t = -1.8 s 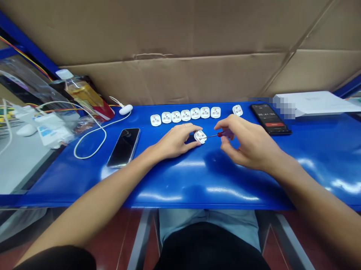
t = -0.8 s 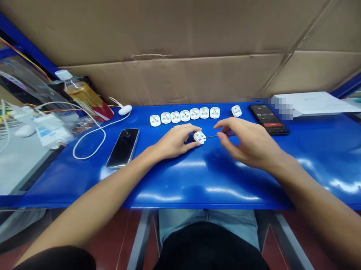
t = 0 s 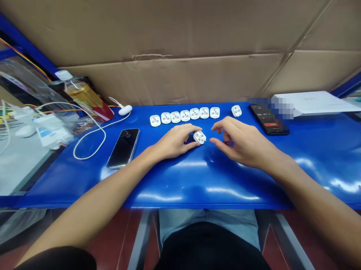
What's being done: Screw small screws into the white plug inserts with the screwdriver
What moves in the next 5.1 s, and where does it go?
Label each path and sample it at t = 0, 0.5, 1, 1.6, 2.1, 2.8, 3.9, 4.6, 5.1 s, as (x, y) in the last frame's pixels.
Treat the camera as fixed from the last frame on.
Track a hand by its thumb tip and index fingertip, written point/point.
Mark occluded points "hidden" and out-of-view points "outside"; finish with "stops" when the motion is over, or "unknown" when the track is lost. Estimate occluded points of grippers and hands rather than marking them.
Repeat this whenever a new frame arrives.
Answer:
red and purple screwdriver: (222, 138) (222, 134) (221, 134) (228, 128) (228, 127) (229, 124) (225, 131) stops
left hand: (200, 144)/(203, 132) (201, 145)/(204, 132) (200, 144)/(203, 132) (196, 131)/(197, 132) (182, 127)/(187, 125) (187, 130)/(191, 127) (201, 145)/(206, 127) (200, 145)/(207, 131) (203, 139)/(204, 132)
right hand: (216, 140)/(213, 133) (218, 135)/(220, 135) (220, 136)/(216, 138) (225, 130)/(224, 130) (225, 129)/(222, 127) (226, 128)/(222, 124) (221, 137)/(219, 133) (221, 131)/(217, 128) (219, 132)/(218, 132)

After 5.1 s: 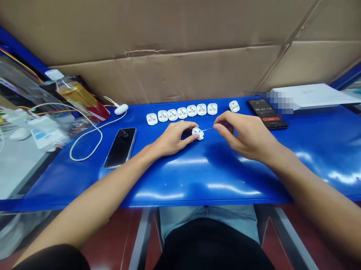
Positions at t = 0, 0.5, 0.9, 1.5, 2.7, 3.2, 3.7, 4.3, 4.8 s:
right hand: (216, 128)/(215, 128) (219, 128)/(217, 126) (218, 126)/(218, 115) (220, 124)/(217, 115) (218, 130)/(217, 117) (219, 130)/(219, 122) (218, 126)/(219, 118) (220, 127)/(217, 121) (222, 130)/(217, 120)

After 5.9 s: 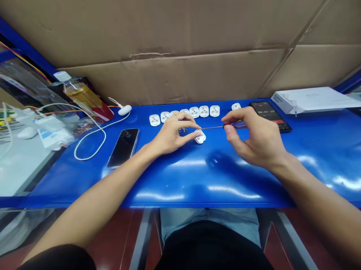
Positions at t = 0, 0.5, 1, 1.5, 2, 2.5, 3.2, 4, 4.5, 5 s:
red and purple screwdriver: (229, 126) (229, 125) (233, 127) (220, 129) (231, 126) (232, 117) (238, 116) (237, 124) (213, 138) (224, 128)
white plug insert: (200, 137) (200, 137) (200, 137) (202, 138) (225, 121) (225, 111) stops
white plug insert: (236, 106) (236, 106) (236, 106) (236, 106) (236, 106) (237, 108) (237, 109) (233, 119) (203, 133) (206, 134)
left hand: (201, 134)/(202, 131) (186, 128)/(188, 126) (192, 129)/(194, 123) (202, 137)/(204, 129) (202, 143)/(205, 134) (203, 145)/(208, 138) (202, 145)/(209, 136) (201, 142)/(204, 136) (203, 146)/(204, 131) (201, 145)/(204, 135)
right hand: (227, 128)/(221, 123) (227, 126)/(219, 121) (222, 125)/(224, 117) (209, 139)/(207, 128) (223, 126)/(223, 117) (226, 117)/(226, 104) (231, 113)/(234, 106) (231, 125)/(240, 124) (207, 140)/(203, 134) (214, 133)/(219, 130)

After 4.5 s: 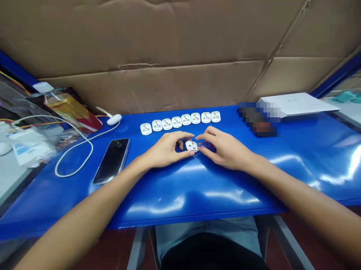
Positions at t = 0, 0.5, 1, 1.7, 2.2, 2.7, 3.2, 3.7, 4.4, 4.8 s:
red and purple screwdriver: (205, 146) (215, 136) (214, 135) (215, 138) stops
left hand: (196, 154)/(196, 138) (194, 153)/(196, 143) (193, 153)/(197, 141) (197, 153)/(201, 142) (197, 154)/(202, 142) stops
right hand: (200, 148)/(196, 142) (206, 141)/(210, 138) (208, 137)/(210, 136) (211, 138)/(209, 137) (210, 138)/(207, 138) (208, 137)/(210, 139) (211, 140)/(210, 140) (213, 140)/(210, 140) (212, 139)/(211, 137) (210, 141)/(210, 136)

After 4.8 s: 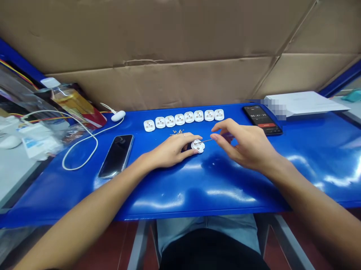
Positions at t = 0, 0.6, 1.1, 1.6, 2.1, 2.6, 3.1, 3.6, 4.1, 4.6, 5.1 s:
red and purple screwdriver: (220, 137) (220, 138) (220, 136) (221, 137) (219, 137) (223, 136) (224, 135) (229, 132) (230, 138) (223, 138) (222, 140)
left hand: (200, 152)/(205, 142) (201, 151)/(205, 142) (201, 151)/(205, 141) (200, 151)/(205, 140) (200, 151)/(204, 140) (198, 150)/(201, 132) (198, 145)/(200, 136) (181, 132)/(182, 132) (188, 131)/(189, 127) (200, 152)/(201, 138) (199, 150)/(200, 138)
right hand: (213, 139)/(213, 133) (214, 138)/(212, 135) (216, 137)/(213, 133) (217, 139)/(212, 134) (217, 141)/(212, 133) (221, 139)/(217, 132) (225, 138)/(220, 130) (228, 134)/(224, 121) (227, 137)/(219, 126) (220, 140)/(213, 132) (218, 136)/(218, 140)

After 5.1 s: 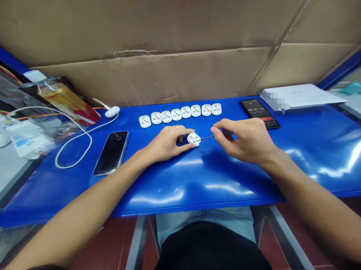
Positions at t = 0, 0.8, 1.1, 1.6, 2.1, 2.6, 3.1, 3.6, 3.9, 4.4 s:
right hand: (215, 131)/(215, 134) (212, 132)/(213, 135) (213, 140)/(203, 136) (211, 140)/(208, 135) (210, 138)/(211, 132) (214, 134)/(211, 134) (214, 139)/(208, 136) (211, 141)/(207, 131) (215, 139)/(208, 134) (216, 139)/(208, 135)

